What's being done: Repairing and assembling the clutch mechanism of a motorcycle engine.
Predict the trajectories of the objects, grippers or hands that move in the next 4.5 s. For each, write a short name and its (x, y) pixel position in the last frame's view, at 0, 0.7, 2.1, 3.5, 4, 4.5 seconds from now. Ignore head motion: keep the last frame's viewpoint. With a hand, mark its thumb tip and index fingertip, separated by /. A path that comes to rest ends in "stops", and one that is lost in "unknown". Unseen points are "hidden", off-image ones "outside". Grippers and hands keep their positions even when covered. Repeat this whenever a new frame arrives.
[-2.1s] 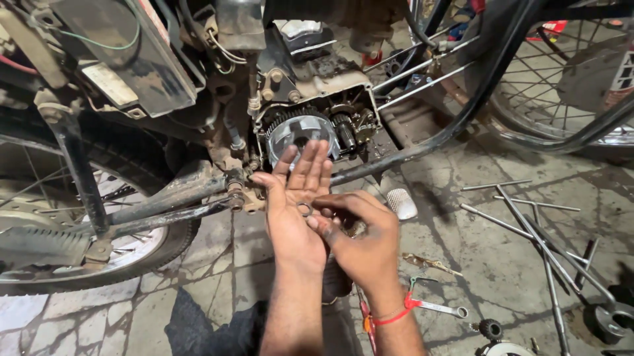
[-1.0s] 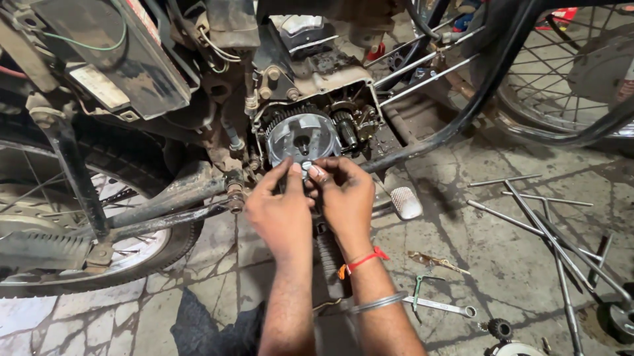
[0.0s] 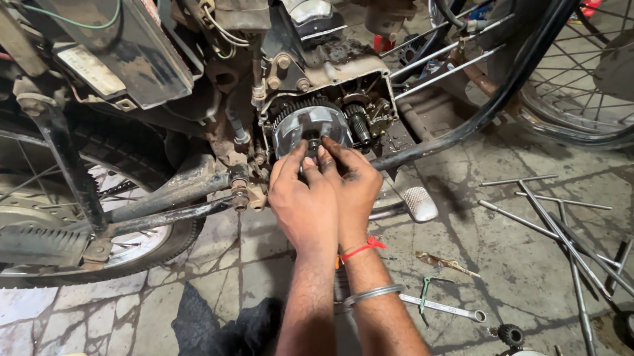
left hand: (308, 160)/(305, 144) (317, 157)/(303, 141) (317, 156)/(303, 140) (344, 182)/(337, 181) (466, 235)/(454, 224) (511, 323)/(500, 316)
right hand: (322, 153)/(324, 140) (322, 154)/(325, 141) (318, 155)/(324, 140) (392, 248)/(393, 233) outside outside

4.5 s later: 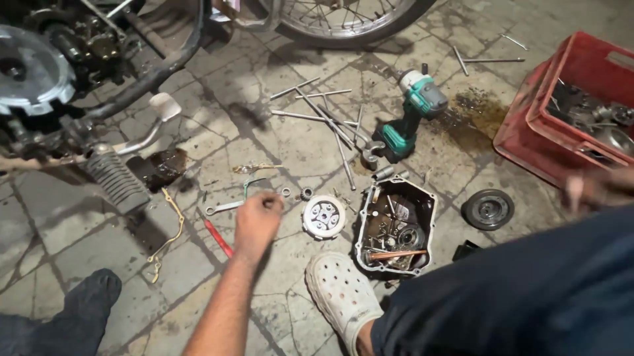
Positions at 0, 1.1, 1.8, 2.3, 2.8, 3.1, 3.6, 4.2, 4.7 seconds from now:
splined clutch hub: (323, 217) (311, 218) (308, 225) (296, 164) (148, 137) (93, 154) (137, 162) (128, 177) (119, 190)
silver clutch pressure plate: hidden hidden hidden hidden hidden hidden hidden (60, 134) (58, 190)
left hand: (281, 197)/(278, 197) (247, 215)/(246, 218) (256, 208)/(254, 211) (216, 164)/(232, 171) outside/(56, 71) outside (6, 165)/(79, 125) outside/(10, 115) outside/(28, 123)
right hand: (605, 256)/(589, 237) (323, 232)/(329, 209) (315, 234)/(311, 198) (297, 199)/(290, 136) (171, 215)/(18, 76) (82, 218)/(29, 119) (103, 240)/(21, 116) (75, 120)/(71, 87) (113, 242)/outside

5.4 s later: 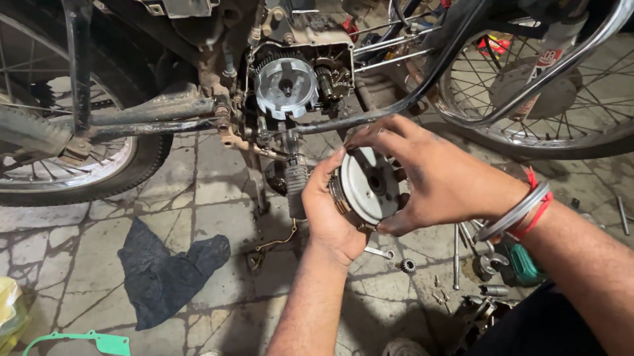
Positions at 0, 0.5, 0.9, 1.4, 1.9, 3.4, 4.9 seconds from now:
splined clutch hub: (357, 193) (353, 189) (338, 176) (306, 153) (285, 156) (315, 180) (186, 163)
silver clutch pressure plate: (371, 184) (388, 171) (453, 129) (471, 172) (364, 274) (335, 319) (335, 319)
dark clutch friction ring: hidden hidden (336, 178) (306, 154) (282, 159) (328, 176) (179, 264)
steel clutch ring: hidden hidden hidden hidden hidden (312, 182) (184, 165)
left hand: (334, 155)/(361, 143) (328, 153)/(356, 138) (300, 146)/(338, 121) (258, 123)/(302, 92) (224, 122)/(272, 86) (281, 144)/(314, 109) (117, 134)/(161, 87)
right hand: (386, 230)/(352, 142) (410, 222)/(373, 130) (533, 156)/(406, 89) (564, 183)/(403, 123) (394, 316)/(363, 256) (337, 228)/(339, 108) (224, 234)/(230, 221)

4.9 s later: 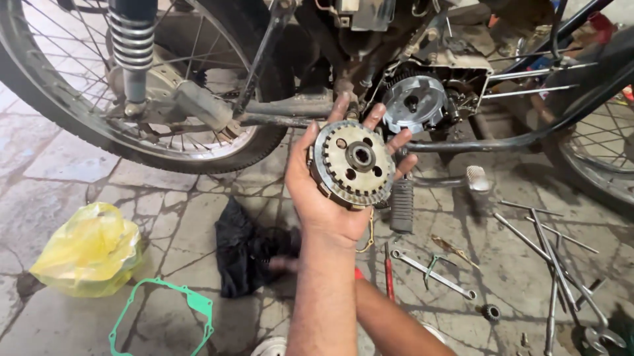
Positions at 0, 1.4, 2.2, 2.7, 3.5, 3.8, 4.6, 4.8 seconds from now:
splined clutch hub: (354, 162) (396, 204) (402, 207) (409, 219) (367, 202) (339, 199) (361, 212) (365, 223)
steel clutch ring: (352, 164) (406, 205) (412, 208) (450, 195) (487, 192) (415, 237) (411, 196) (411, 196)
dark clutch friction ring: hidden hidden hidden (433, 200) (381, 177) (348, 178) (377, 194) (384, 205)
left hand: (309, 127)/(351, 93) (382, 165)/(415, 149) (387, 169)/(421, 154) (403, 169)/(426, 164) (356, 158)/(379, 159) (317, 160)/(354, 152) (348, 168)/(371, 173) (360, 179)/(380, 184)
right hand: (321, 233)/(327, 223) (399, 235)/(408, 160) (407, 242)/(416, 167) (446, 240)/(437, 153) (438, 222)/(493, 151) (389, 251)/(437, 217) (435, 235)/(470, 202) (397, 236)/(428, 165)

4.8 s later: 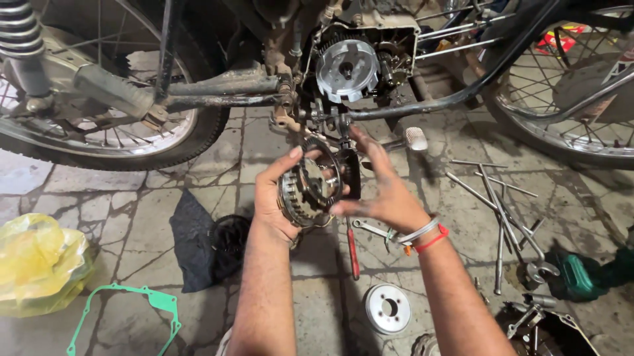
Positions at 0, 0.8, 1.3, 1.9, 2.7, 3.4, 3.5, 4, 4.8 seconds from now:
splined clutch hub: (305, 194) (208, 186) (293, 195) (315, 200) (281, 195) (281, 197) (284, 198) (280, 195) (313, 196)
dark clutch friction ring: (319, 173) (249, 227) (234, 240) stops
steel clutch ring: hidden (206, 189) (291, 198) (313, 202) (357, 188) (348, 175) (346, 174) stops
dark clutch friction ring: hidden hidden hidden hidden (279, 198) (279, 200) (283, 201) (279, 198) (311, 198)
left hand: (293, 150)/(316, 152) (160, 156)/(208, 142) (263, 150)/(303, 153) (305, 157)/(320, 159) (265, 158)/(299, 153) (262, 165)/(292, 159) (265, 164)/(293, 160) (258, 159)/(293, 153) (301, 155)/(319, 159)
right hand: (338, 202)/(360, 127) (254, 264)/(280, 201) (294, 228)/(314, 149) (316, 240)/(324, 158) (329, 216)/(367, 158) (329, 188)/(367, 155) (330, 195)/(366, 156) (346, 200)/(376, 165) (314, 236)/(320, 158)

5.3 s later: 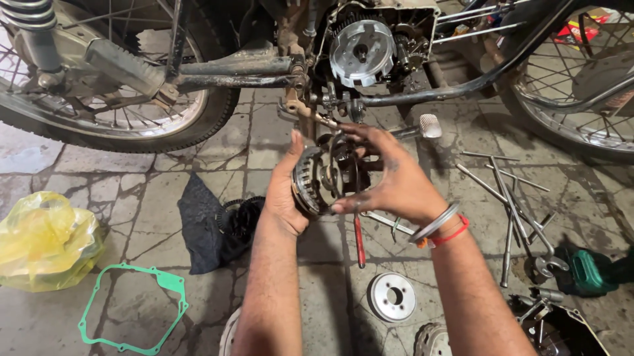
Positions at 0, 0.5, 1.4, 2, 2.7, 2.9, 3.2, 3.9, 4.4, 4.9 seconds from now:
splined clutch hub: (317, 181) (232, 161) (331, 188) (337, 184) (313, 179) (296, 174) (297, 178) (308, 181) (289, 182) (234, 181)
dark clutch friction ring: (345, 170) (255, 217) (255, 217) (255, 217) (255, 217) hidden hidden hidden hidden hidden
steel clutch ring: (314, 183) (231, 165) (329, 189) (338, 184) (356, 170) (364, 168) (357, 162) (357, 149) stops
dark clutch friction ring: hidden hidden hidden hidden (307, 182) (291, 178) (293, 182) (305, 183) (319, 179) (247, 220)
left hand: (292, 132)/(333, 142) (176, 121)/(243, 115) (315, 135)/(342, 143) (327, 130)/(352, 146) (300, 128)/(336, 146) (274, 127)/(316, 143) (272, 132)/(312, 147) (289, 129)/(324, 146) (270, 138)/(306, 150) (207, 138)/(241, 143)
right hand: (337, 211)/(344, 126) (296, 292)/(281, 225) (333, 219)/(334, 148) (338, 224)/(346, 145) (340, 209)/(368, 136) (344, 204)/(395, 154) (338, 188)/(382, 150) (305, 217)/(326, 140) (301, 219)/(324, 142) (271, 280)/(276, 225)

